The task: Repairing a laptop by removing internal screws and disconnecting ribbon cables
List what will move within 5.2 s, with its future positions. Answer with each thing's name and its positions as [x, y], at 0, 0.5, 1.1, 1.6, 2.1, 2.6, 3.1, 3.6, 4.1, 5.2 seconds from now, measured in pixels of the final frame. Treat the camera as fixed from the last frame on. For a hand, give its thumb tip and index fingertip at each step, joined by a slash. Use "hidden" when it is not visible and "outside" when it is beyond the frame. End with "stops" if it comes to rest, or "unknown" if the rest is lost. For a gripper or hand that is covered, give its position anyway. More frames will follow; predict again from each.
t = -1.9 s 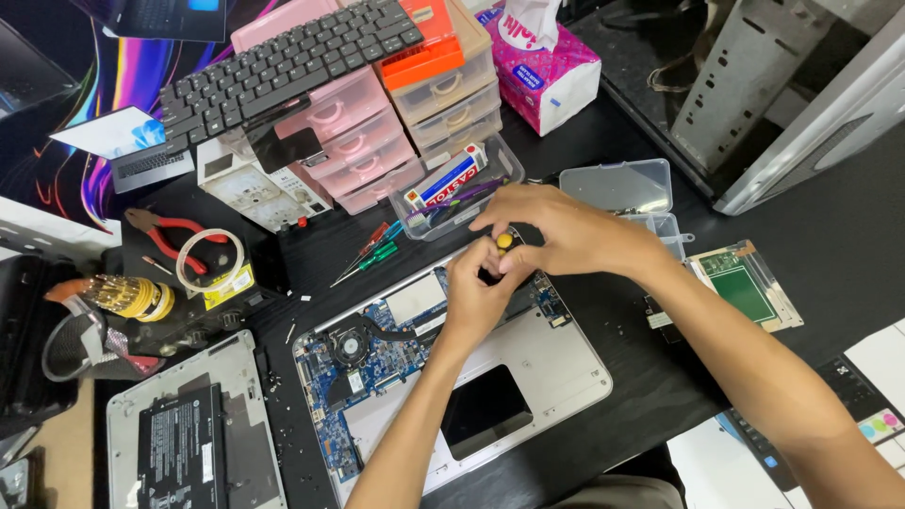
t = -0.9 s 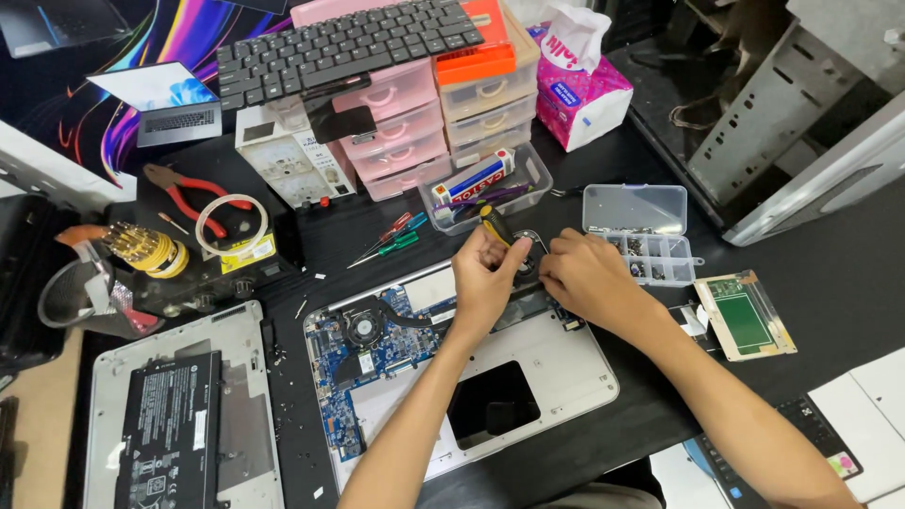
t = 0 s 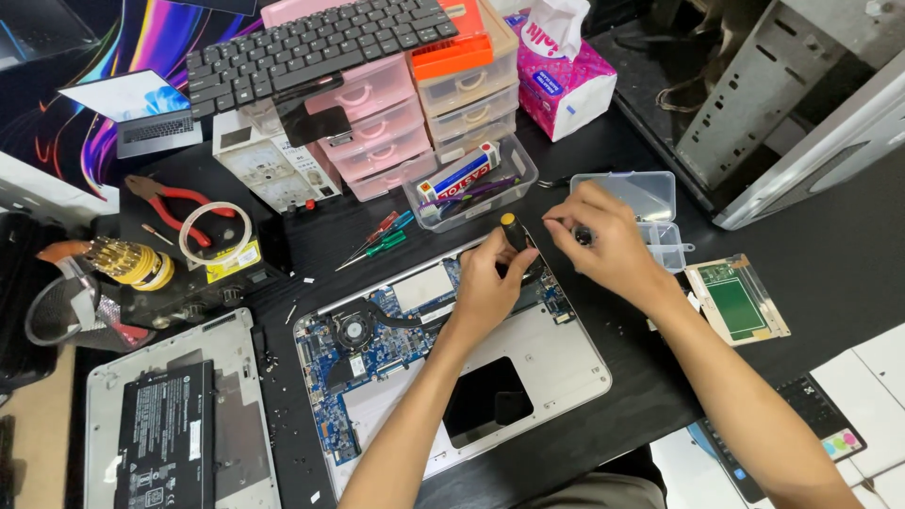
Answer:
black and yellow screwdriver: [516, 238] [516, 238] [531, 247] [530, 242] [531, 238] [537, 241] [527, 241] [529, 238] [534, 235] [499, 226]
left hand: [531, 251]/[524, 247] [530, 251]/[523, 249] [543, 256]/[520, 263] [551, 262]/[520, 256] [539, 256]/[525, 264] [546, 257]/[523, 259] [551, 263]/[525, 250] [534, 260]/[528, 263] [548, 262]/[536, 257] [519, 240]/[513, 241]
right hand: [548, 222]/[547, 219] [545, 224]/[543, 227] [519, 250]/[522, 225] [524, 245]/[512, 221] [534, 234]/[515, 218] [525, 246]/[518, 223] [528, 238]/[513, 223] [533, 237]/[523, 219] [533, 239]/[521, 216] [540, 273]/[546, 272]

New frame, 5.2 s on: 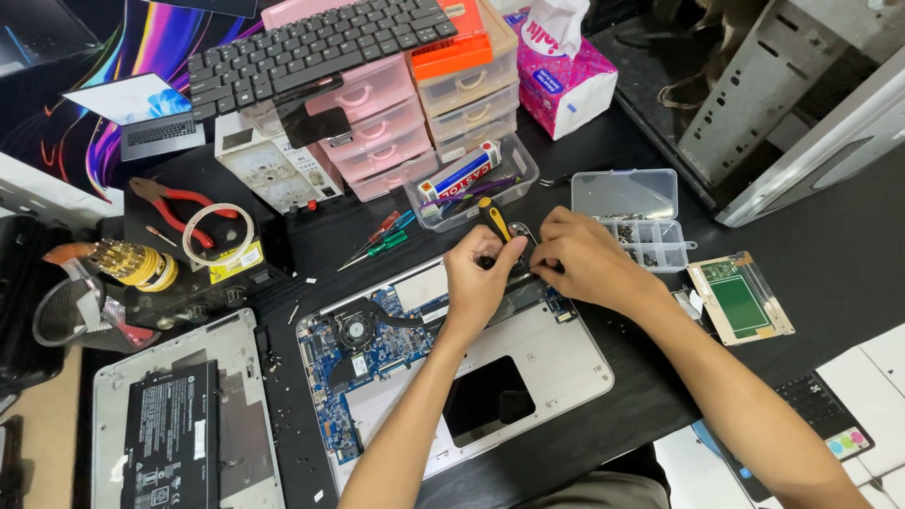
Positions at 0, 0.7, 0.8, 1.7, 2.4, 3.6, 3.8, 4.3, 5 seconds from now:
black and yellow screwdriver: [499, 225] [496, 224] [495, 224] [507, 240] [509, 239] [513, 238] [528, 241] [532, 238] [533, 232]
left hand: [520, 239]/[513, 240] [514, 238]/[510, 240] [513, 238]/[509, 241] [522, 253]/[517, 255] [522, 253]/[518, 253] [527, 253]/[518, 258] [540, 254]/[525, 265] [539, 253]/[519, 262] [535, 251]/[537, 251]
right hand: [540, 271]/[546, 271] [535, 271]/[544, 271] [536, 272]/[545, 271] [556, 226]/[561, 226] [550, 226]/[551, 224] [544, 234]/[534, 212] [518, 251]/[521, 217] [524, 246]/[518, 222] [539, 227]/[519, 213]

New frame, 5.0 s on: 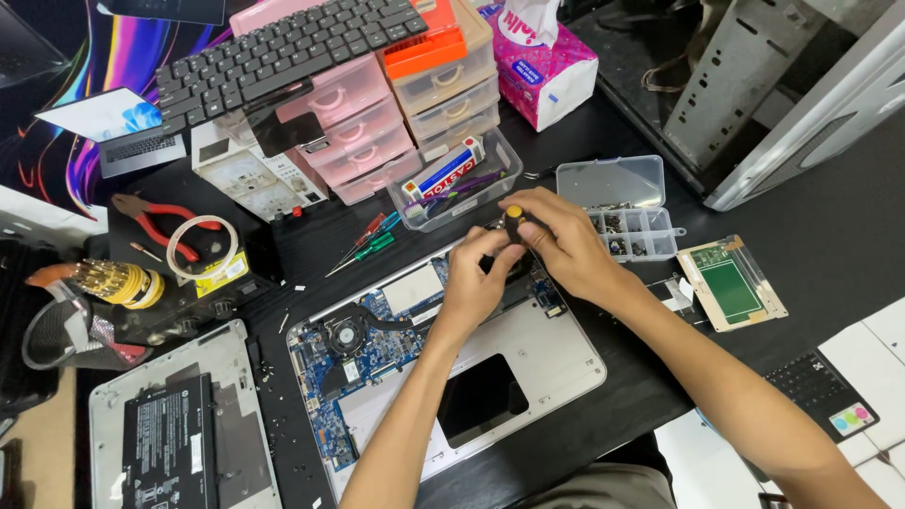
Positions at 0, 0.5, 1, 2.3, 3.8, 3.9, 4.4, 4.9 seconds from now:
black and yellow screwdriver: [515, 228] [517, 233] [507, 235] [515, 230] [508, 231] [504, 226] [451, 220] [455, 228]
left hand: [518, 246]/[521, 246] [521, 250]/[506, 255] [529, 254]/[502, 255] [528, 244]/[511, 243] [536, 247]/[503, 244] [536, 243]/[500, 248] [481, 231]/[459, 243] [481, 239]/[460, 250]
right hand: [518, 222]/[498, 209] [498, 249]/[497, 221] [504, 237]/[494, 219] [507, 245]/[497, 210] [525, 225]/[509, 193] [532, 216]/[515, 198] [526, 264]/[535, 267] [519, 264]/[532, 266]

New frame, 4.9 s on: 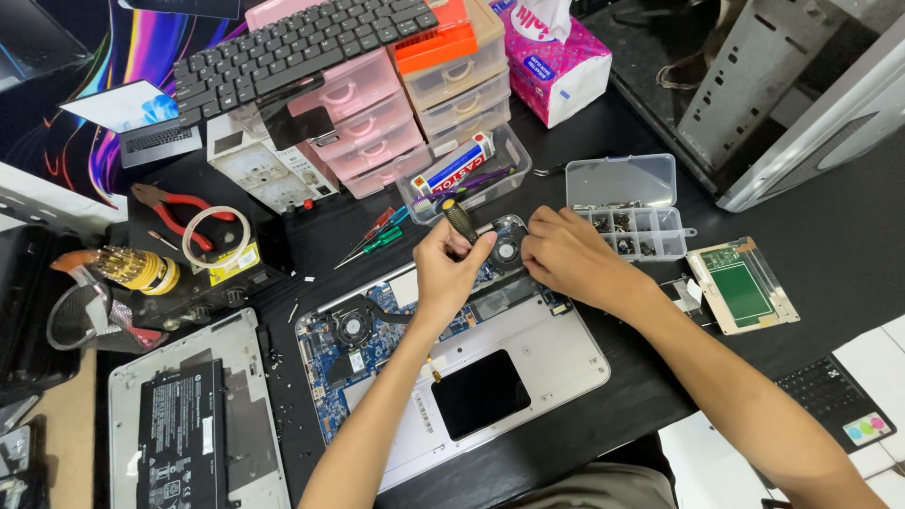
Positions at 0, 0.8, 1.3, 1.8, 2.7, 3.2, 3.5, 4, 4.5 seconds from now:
black and yellow screwdriver: [464, 225] [465, 224] [497, 228] [497, 230] [504, 233] [501, 234] [509, 233] stops
left hand: [490, 237]/[469, 247] [489, 234]/[472, 239] [521, 241]/[511, 235] [521, 242]/[511, 239] [527, 245]/[515, 243] [524, 247]/[514, 244] [531, 248]/[520, 247] [532, 248]/[525, 251] [536, 250]/[529, 247]
right hand: [528, 262]/[541, 264] [535, 247]/[542, 250] [543, 224]/[547, 225] [542, 226]/[547, 224] [542, 226]/[546, 227] [541, 228]/[545, 229] [528, 229]/[532, 223] [512, 235]/[507, 213] [517, 236]/[513, 214]

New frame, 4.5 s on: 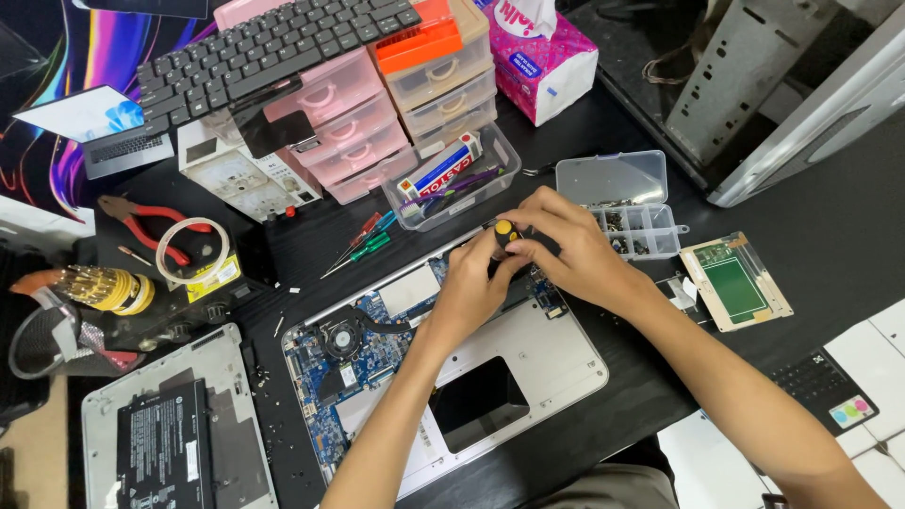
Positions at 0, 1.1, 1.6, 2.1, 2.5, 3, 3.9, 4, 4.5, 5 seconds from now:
left hand: [528, 253]/[520, 250] [525, 264]/[523, 233] [539, 251]/[536, 231] [531, 261]/[537, 211] [531, 256]/[509, 236] [531, 257]/[523, 221] [543, 254]/[545, 228] [524, 253]/[525, 250] [524, 244]/[521, 229] [523, 249]/[500, 242]
right hand: [508, 240]/[503, 218] [507, 242]/[492, 217] [518, 225]/[501, 208] [514, 235]/[496, 203] [507, 238]/[490, 212] [513, 229]/[493, 207] [513, 230]/[495, 204] [508, 233]/[492, 206] [509, 234]/[498, 209] [525, 218]/[507, 194]

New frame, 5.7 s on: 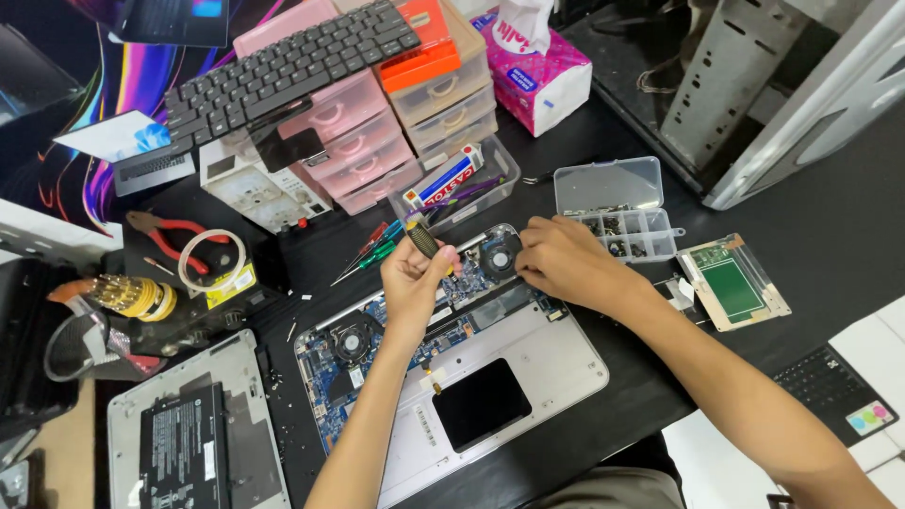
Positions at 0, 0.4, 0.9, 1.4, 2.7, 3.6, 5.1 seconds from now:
black and yellow screwdriver: [427, 242] [436, 247] [420, 244] [484, 239] [511, 238] [517, 238] [507, 230]
left hand: [453, 248]/[446, 243] [458, 251]/[452, 250] [433, 244]/[440, 239] [501, 244]/[496, 240] [523, 255]/[514, 261] [532, 256]/[534, 236] [513, 248]/[511, 238]
right hand: [524, 270]/[533, 274] [523, 269]/[535, 271] [531, 241]/[536, 238] [537, 226]/[545, 225] [510, 249]/[495, 216] [519, 233]/[496, 215] [512, 230]/[506, 211]

